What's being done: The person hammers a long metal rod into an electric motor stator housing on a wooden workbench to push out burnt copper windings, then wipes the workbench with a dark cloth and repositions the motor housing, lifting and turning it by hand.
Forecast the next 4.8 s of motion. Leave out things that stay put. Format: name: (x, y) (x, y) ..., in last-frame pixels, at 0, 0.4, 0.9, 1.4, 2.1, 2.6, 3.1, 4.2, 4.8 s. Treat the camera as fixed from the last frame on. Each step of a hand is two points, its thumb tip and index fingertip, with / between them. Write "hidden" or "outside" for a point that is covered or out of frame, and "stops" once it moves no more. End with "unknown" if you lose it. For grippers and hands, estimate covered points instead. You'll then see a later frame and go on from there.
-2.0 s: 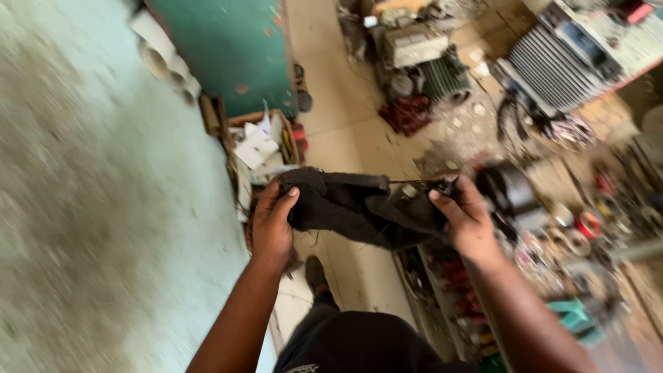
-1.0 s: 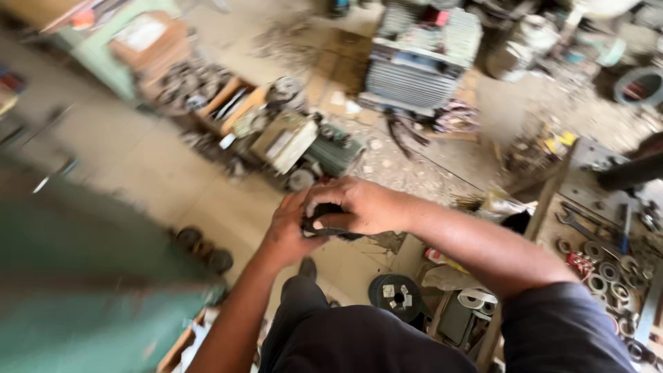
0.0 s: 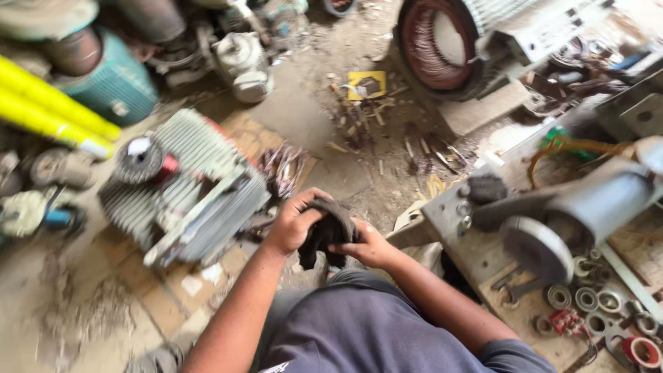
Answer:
dark cloth rag: (327, 232) (383, 140) (423, 78) (507, 61) (602, 43) outside outside outside outside
left hand: (322, 209)/(329, 203) (374, 106)/(385, 104) (450, 32)/(467, 38) (549, 20)/(556, 33) outside (618, 19)/outside (604, 29)/(621, 6) (604, 28)/(624, 4) (611, 24)/(630, 2)
right hand: (334, 250)/(331, 230) (381, 165)/(388, 150) (418, 91)/(430, 94) (494, 71)/(500, 74) (600, 49)/(626, 56) outside outside outside outside

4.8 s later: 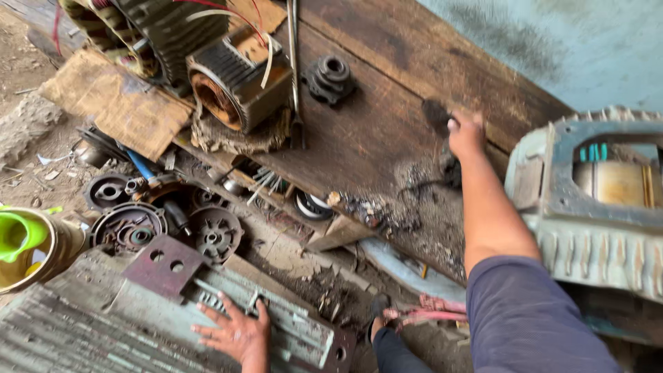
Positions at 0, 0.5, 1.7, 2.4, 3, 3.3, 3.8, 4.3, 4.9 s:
dark cloth rag: (440, 126) (401, 158) (327, 187) (341, 261) (356, 285) (366, 229) (421, 138) (437, 206) (420, 157)
left hand: (259, 284)/(208, 272) (261, 285)/(209, 272) (280, 294)/(210, 284) (286, 333)/(210, 286) (301, 280)/(258, 258) (369, 229)/(360, 208) (431, 149)/(443, 138) (436, 220)/(444, 215) (417, 168)/(424, 154)
right hand: (442, 118)/(442, 101) (401, 166)/(400, 153) (331, 204)/(336, 194) (338, 225)/(336, 222) (345, 264)/(345, 244) (522, 306)/(544, 277) outside outside outside

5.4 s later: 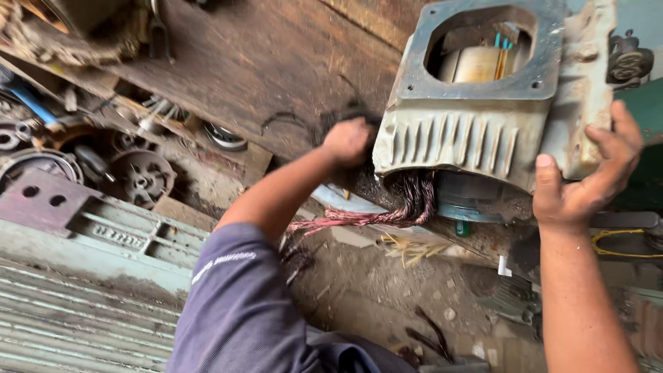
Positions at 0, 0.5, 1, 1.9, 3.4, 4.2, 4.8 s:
dark cloth rag: (347, 126) (344, 198) (262, 159) (298, 198) (316, 108) (170, 194) hidden
grey finned motor stator housing with copper windings: (492, 104) (492, 104) (492, 104) (492, 104) (492, 104) (469, 107) (427, 106)
left hand: (373, 141)/(374, 135) (339, 216)/(347, 211) (258, 141)/(263, 133) (294, 213)/(294, 211) (359, 122)/(356, 124) (191, 182)/(172, 175) (413, 189)/(394, 144)
right hand: (538, 158)/(592, 131) (532, 151)/(583, 125) (530, 157)/(582, 128) (534, 155)/(590, 128) (542, 155)/(595, 131) (558, 162)/(603, 121) (500, 171)/(495, 163)

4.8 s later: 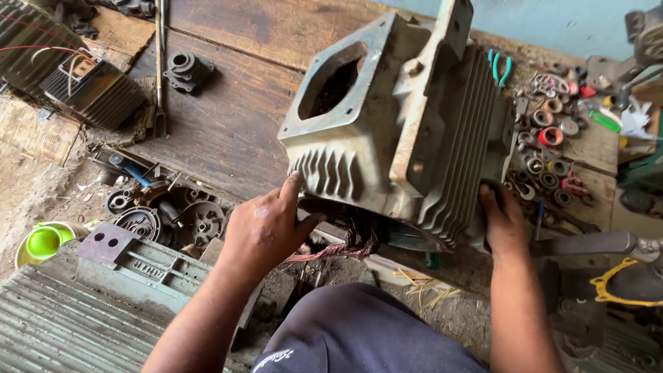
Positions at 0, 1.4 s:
grey finned motor stator housing with copper windings: (399, 135) (271, 124)
left hand: (320, 219)/(295, 180) (223, 191)/(209, 193)
right hand: (487, 192)/(487, 183) (251, 142)/(264, 98)

